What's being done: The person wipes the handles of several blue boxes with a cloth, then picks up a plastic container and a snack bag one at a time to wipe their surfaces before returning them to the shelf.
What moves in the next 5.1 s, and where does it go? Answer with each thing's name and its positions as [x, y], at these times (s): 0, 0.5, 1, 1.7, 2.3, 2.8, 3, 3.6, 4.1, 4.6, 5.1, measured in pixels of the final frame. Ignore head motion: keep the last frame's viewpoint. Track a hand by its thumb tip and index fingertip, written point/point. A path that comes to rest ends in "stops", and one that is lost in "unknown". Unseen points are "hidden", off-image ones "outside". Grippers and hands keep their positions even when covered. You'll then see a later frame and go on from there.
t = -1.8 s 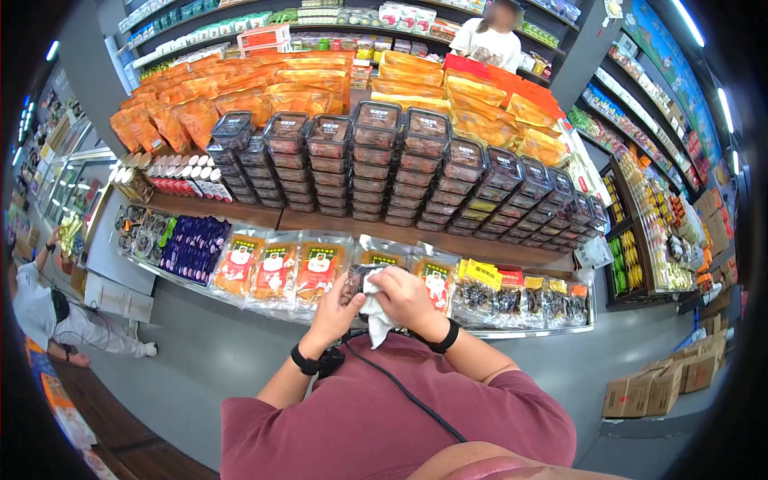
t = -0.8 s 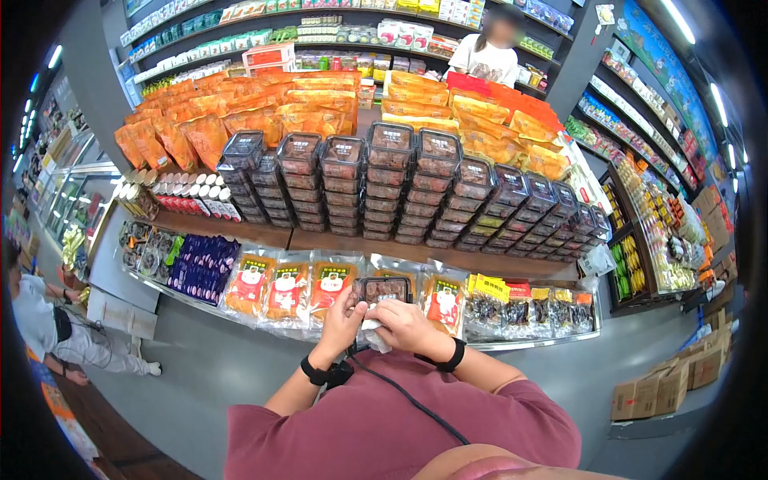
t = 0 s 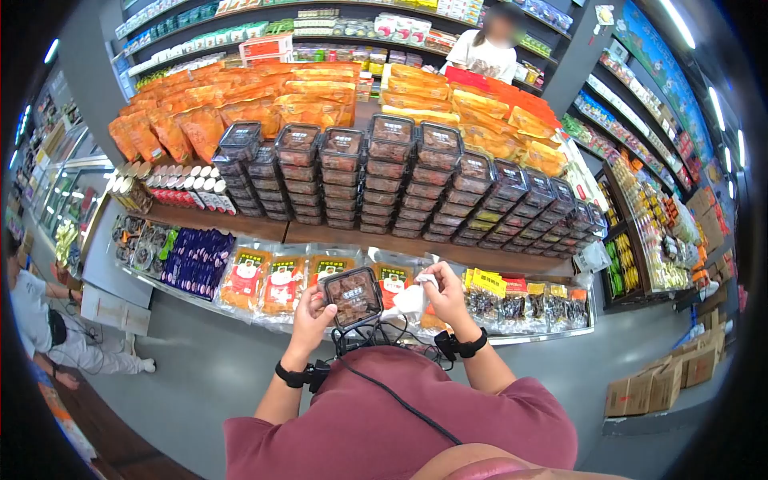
white wiping cloth: [413, 298] [461, 277] [503, 256] [490, 186] [513, 197] [532, 178] [541, 212] [452, 285] [473, 276] [493, 301] [497, 309]
clear plastic box of brown dried fruit: [353, 298] [386, 303] [498, 212] [477, 151] stops
clear plastic box of dark dried fruit: [509, 182] [509, 182] [509, 182] [508, 179] [507, 176] [529, 160] [532, 189] [421, 279] [416, 289] [483, 294] [470, 289]
left hand: [334, 306]/[324, 286] [368, 314]/[358, 284] [403, 288]/[395, 269] [389, 311]/[387, 303] [400, 304]/[396, 296] [395, 305]/[392, 297] [399, 295]/[395, 286] [427, 293]/[396, 262] [414, 293]/[407, 270] [482, 297]/[473, 270] [472, 295]/[466, 263]
right hand: [424, 285]/[426, 276] [404, 296]/[407, 273] [517, 211]/[514, 220] [492, 146]/[490, 154] [503, 196]/[504, 155] [527, 173]/[542, 136] [530, 210]/[547, 161] [444, 306]/[436, 256] [465, 282]/[468, 267] [493, 298]/[499, 289] [503, 293]/[509, 294]

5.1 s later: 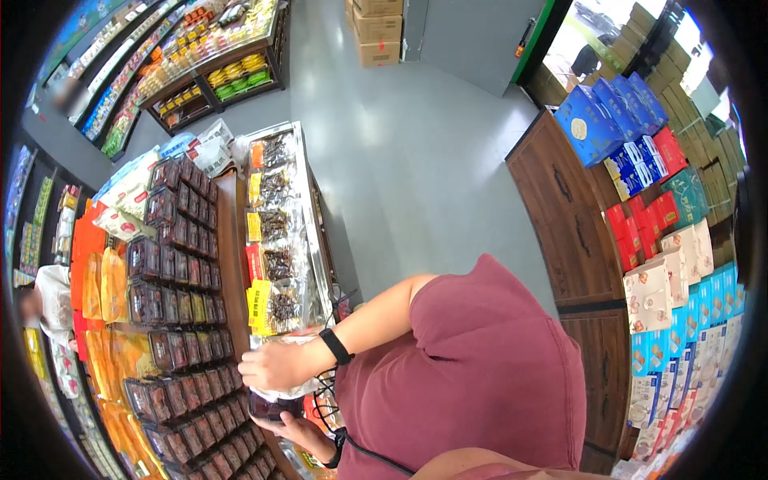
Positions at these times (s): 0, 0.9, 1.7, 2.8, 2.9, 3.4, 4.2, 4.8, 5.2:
white wiping cloth: [283, 391] [257, 409] [290, 428] [266, 354] [265, 360] [260, 378] [150, 345] [148, 342] [159, 318]
clear plastic box of dark dried fruit: [274, 403] [272, 396] [278, 416] [282, 406] [276, 402] [258, 394] [149, 361] [151, 354] [148, 352]
left hand: [280, 412]/[250, 405] [284, 405]/[257, 404] [285, 431]/[274, 431] [294, 421]/[270, 415] [287, 418]/[260, 414] [269, 406]/[245, 408] [314, 460]/[306, 451] [317, 461]/[309, 450] [321, 461]/[314, 451]
right hand: [263, 388]/[262, 381] [271, 410]/[261, 408] [297, 425]/[285, 428] [263, 363]/[262, 357] [267, 373]/[260, 361] [283, 382]/[231, 405] [162, 351]/[138, 361] [158, 343]/[139, 358] [123, 306]/[113, 300]

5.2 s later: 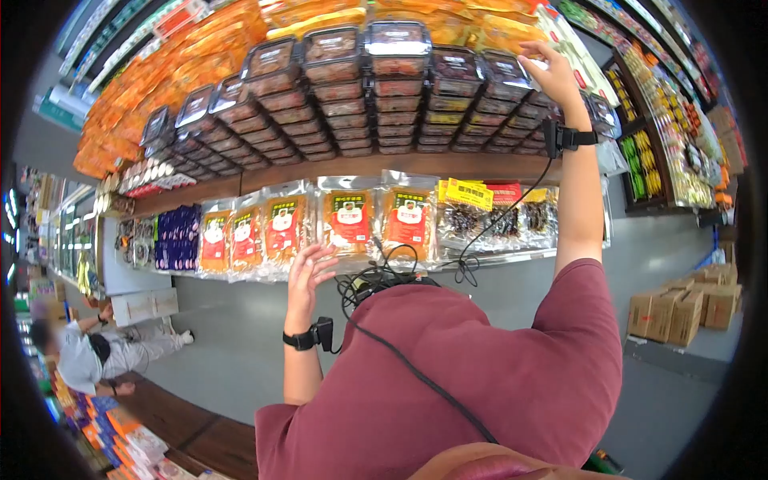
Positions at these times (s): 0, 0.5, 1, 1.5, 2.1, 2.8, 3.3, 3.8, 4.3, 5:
white wiping cloth: [492, 94] [515, 118] [511, 102] [515, 123] [449, 271] [405, 251] [390, 267] [409, 260] [407, 283] [403, 249]
clear plastic box of dark dried fruit: [506, 72] [501, 74] [502, 74] [508, 78] [387, 251] [392, 261] [384, 255] [384, 247] [397, 243] [398, 256]
left hand: [310, 258]/[318, 245] [323, 267]/[328, 254] [349, 277]/[351, 264] [368, 267]/[368, 251] [399, 279]/[362, 232] [402, 268]/[375, 237] [400, 271]/[369, 240] [395, 265]/[372, 237] [380, 249]/[371, 230] [412, 268]/[385, 232]
right hand: [519, 59]/[522, 45] [525, 87]/[510, 108] [520, 81]/[506, 90] [525, 98]/[513, 114] [428, 253]/[425, 272] [412, 262]/[409, 250] [402, 276]/[394, 270] [420, 252]/[419, 244] [409, 288]/[406, 284] [412, 249]/[408, 241]

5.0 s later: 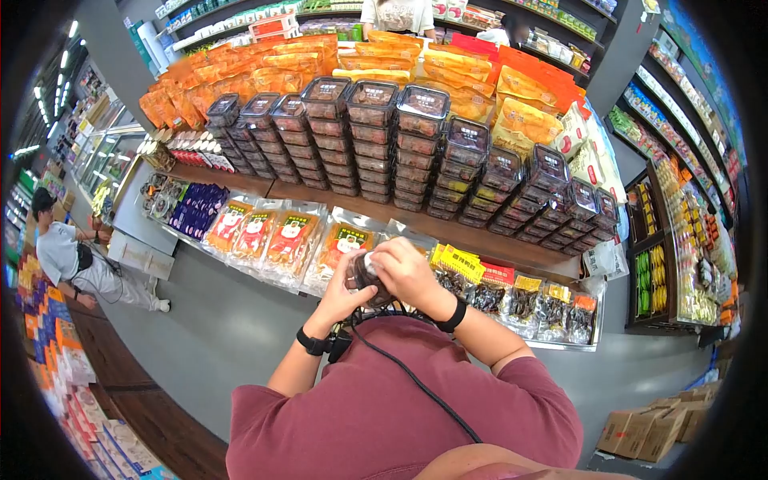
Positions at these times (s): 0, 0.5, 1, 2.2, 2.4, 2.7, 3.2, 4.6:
white wiping cloth: [371, 263] [379, 290] [361, 292] [404, 294] [385, 286] [357, 262] [349, 238] [355, 273]
clear plastic box of dark dried fruit: [370, 278] [363, 266] [363, 280] [412, 272] [405, 267] [377, 256] [340, 257] [338, 276]
left hand: [376, 288]/[364, 250] [358, 277]/[341, 246] [357, 275]/[358, 263] [396, 265]/[397, 249] [383, 257]/[392, 247] [355, 248]/[364, 240] [334, 248]/[339, 231] [325, 257]/[339, 247]
right hand: [379, 267]/[377, 256] [382, 293]/[378, 285] [362, 294]/[359, 285] [408, 307]/[405, 292] [388, 298]/[385, 283] [363, 275]/[358, 261] [353, 247]/[352, 235] [353, 285]/[359, 276]

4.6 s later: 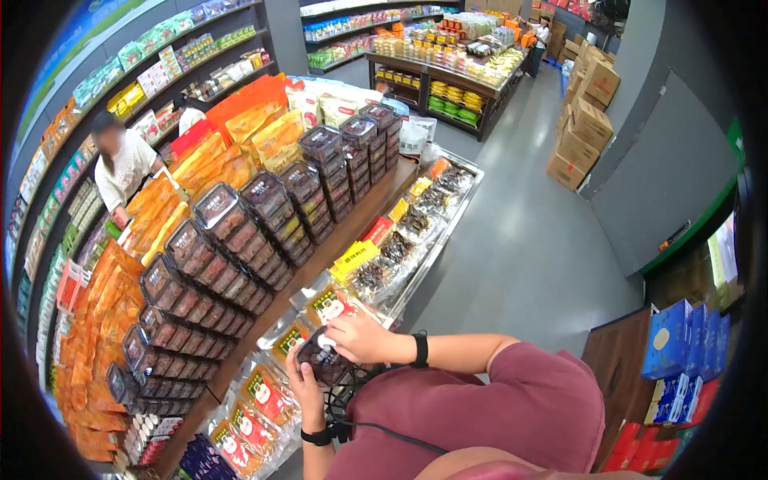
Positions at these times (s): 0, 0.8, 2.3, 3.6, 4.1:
white wiping cloth: [328, 340] [279, 389] [343, 259] [363, 255] [373, 291]
clear plastic box of dark dried fruit: [324, 358] [306, 395] [315, 316] [382, 308] [380, 328]
left hand: [303, 361]/[298, 347] [287, 391]/[276, 376] [295, 329]/[298, 310] [369, 313]/[335, 295] [389, 341]/[330, 333]
right hand: [338, 346]/[332, 337] [288, 389]/[277, 383] [345, 267]/[341, 260] [364, 255]/[358, 258] [377, 299]/[370, 296]

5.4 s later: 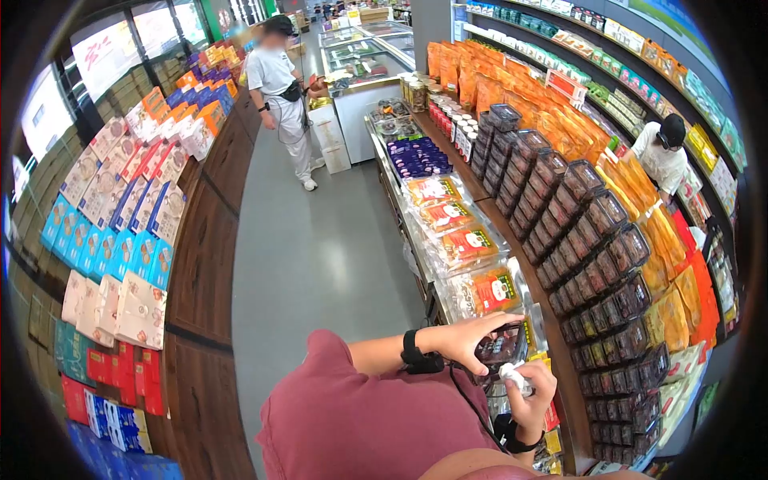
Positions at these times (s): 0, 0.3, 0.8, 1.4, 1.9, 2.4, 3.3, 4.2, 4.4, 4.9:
white wiping cloth: [516, 378] [541, 354] [539, 360] [547, 356] [552, 371] [559, 399] hidden hidden hidden hidden
clear plastic box of dark dried fruit: [502, 347] [505, 367] [509, 363] [513, 368] [521, 378] [533, 356] [625, 363] [654, 333] stops
left hand: [479, 376]/[519, 315] [476, 386]/[530, 332] [484, 386]/[533, 330] [485, 392]/[537, 342] [491, 395]/[543, 348] [524, 371]/[544, 316] [551, 353]/[561, 326] [510, 336]/[517, 322] stops
right hand: [506, 381]/[516, 374] [539, 351]/[541, 350] [534, 360]/[539, 360] [540, 355]/[544, 354] [547, 369]/[552, 364] [552, 396]/[570, 393] [607, 374]/[633, 373] [643, 350]/[661, 349] stops

